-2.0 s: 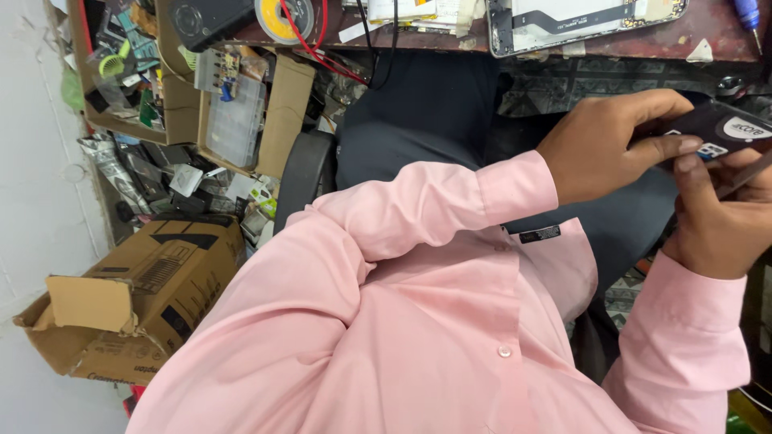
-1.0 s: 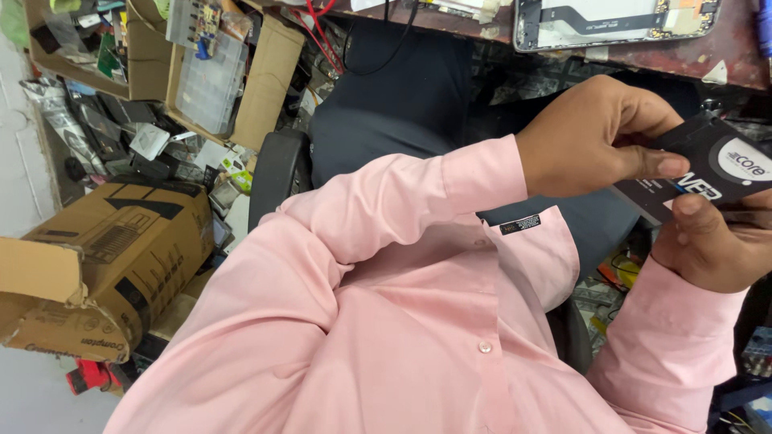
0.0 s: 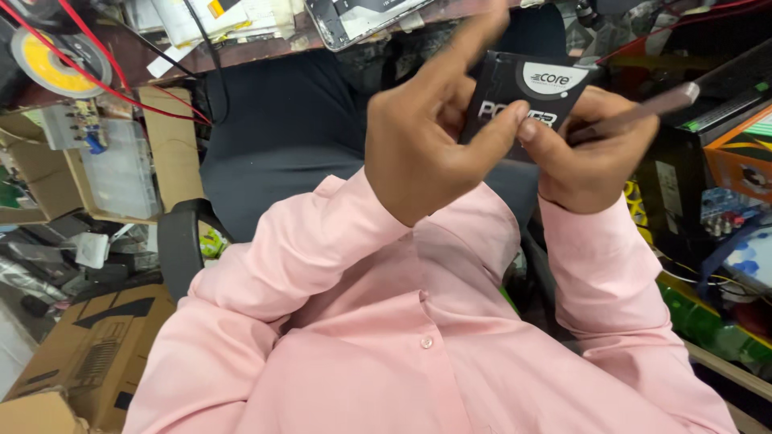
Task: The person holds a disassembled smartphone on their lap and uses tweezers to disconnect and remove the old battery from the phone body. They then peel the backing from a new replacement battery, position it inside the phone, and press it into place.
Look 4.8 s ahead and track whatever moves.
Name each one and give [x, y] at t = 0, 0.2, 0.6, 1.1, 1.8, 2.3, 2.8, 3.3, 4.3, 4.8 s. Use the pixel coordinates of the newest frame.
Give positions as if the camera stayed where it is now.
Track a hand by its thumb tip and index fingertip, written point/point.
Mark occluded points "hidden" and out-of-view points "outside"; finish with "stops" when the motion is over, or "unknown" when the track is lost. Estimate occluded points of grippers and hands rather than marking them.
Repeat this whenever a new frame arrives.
black Core Power battery: [525, 102] [548, 86] [568, 112] [571, 117] [576, 91] [565, 92] [526, 77] [536, 66] [558, 66] [554, 74]
metal tweezers: [630, 116] [557, 192] [537, 225] [534, 232] [565, 198] [561, 190] [554, 133] [575, 110] [610, 101] [609, 104]
old white battery with orange pull tab: [229, 11] [229, 11] [229, 11] [229, 11] hidden hidden hidden [324, 54] [435, 184] [418, 176]
left hand: [522, 113]/[503, 53] [541, 115]/[524, 35] [531, 159]/[534, 101] [521, 153]/[541, 112] [312, 60]/[275, 18] [267, 46]/[267, 20] unknown
right hand: [530, 120]/[540, 109] [545, 114]/[561, 94] [555, 156]/[574, 134] [551, 153]/[574, 137] [568, 128]/[594, 105] [560, 122]/[575, 98] [531, 108]/[544, 88] [533, 91]/[555, 87] [559, 99]/[568, 113] [554, 92]/[573, 86]

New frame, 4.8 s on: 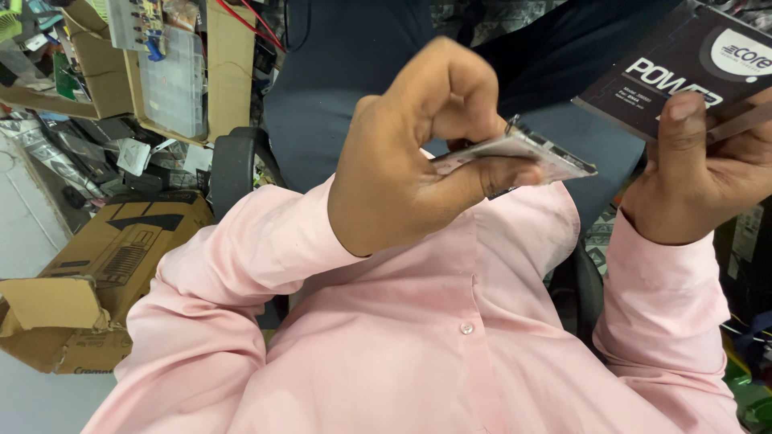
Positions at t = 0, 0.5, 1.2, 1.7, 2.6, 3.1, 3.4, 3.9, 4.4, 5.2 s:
black Core Power battery: [682, 75] [666, 75] [680, 80] [666, 83] [664, 83] [656, 84] [647, 83] [616, 90] [602, 89] [589, 111]
metal tweezers: [738, 124] [723, 124] [736, 122] [732, 121] [719, 129] [725, 113] [717, 111] [686, 107] [647, 105] [622, 142]
old white battery with orange pull tab: [521, 157] [537, 207] [482, 113] [509, 166] [423, 37] outside outside outside stops
left hand: [523, 173]/[481, 116] [511, 189]/[494, 176] [501, 174]/[504, 183] [507, 189]/[484, 100] [439, 36]/outside outside outside [413, 37]/outside [577, 117]/[583, 97] [571, 113]/[544, 113]
right hand: [675, 96]/[698, 94] [658, 107]/[677, 95] [656, 104]/[680, 97] [650, 106]/[673, 96] [646, 112]/[669, 114] [642, 111]/[666, 94] [639, 100]/[658, 88] [603, 104]/[622, 99] [586, 108]/[600, 94] [577, 125]/[593, 138]

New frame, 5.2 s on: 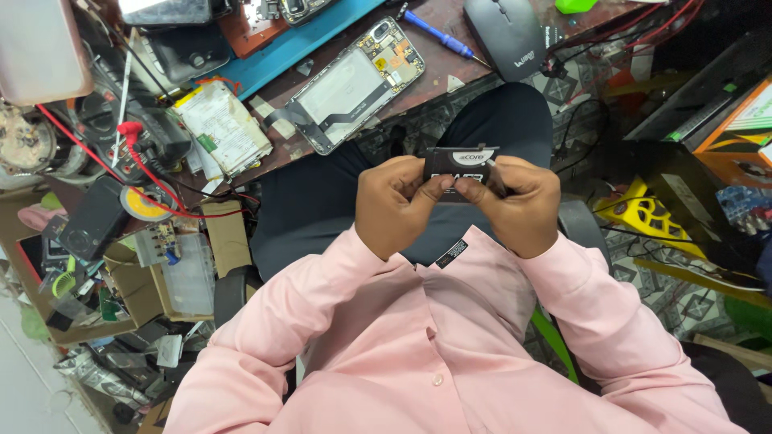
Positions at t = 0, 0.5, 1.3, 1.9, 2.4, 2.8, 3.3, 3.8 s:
black Core Power battery: [460, 171] [478, 205] [460, 166] hidden hidden hidden hidden hidden
metal tweezers: [496, 181] [544, 223] [476, 186] [475, 176] [482, 173] [479, 158] hidden hidden
left hand: [447, 178]/[432, 186] [459, 205]/[461, 198] [447, 167]/[445, 156] unknown
right hand: [457, 184]/[476, 187] [475, 220]/[483, 205] [466, 193]/[484, 182] [462, 183]/[472, 168] [477, 176]/[483, 161] [489, 177]/[480, 165] unknown

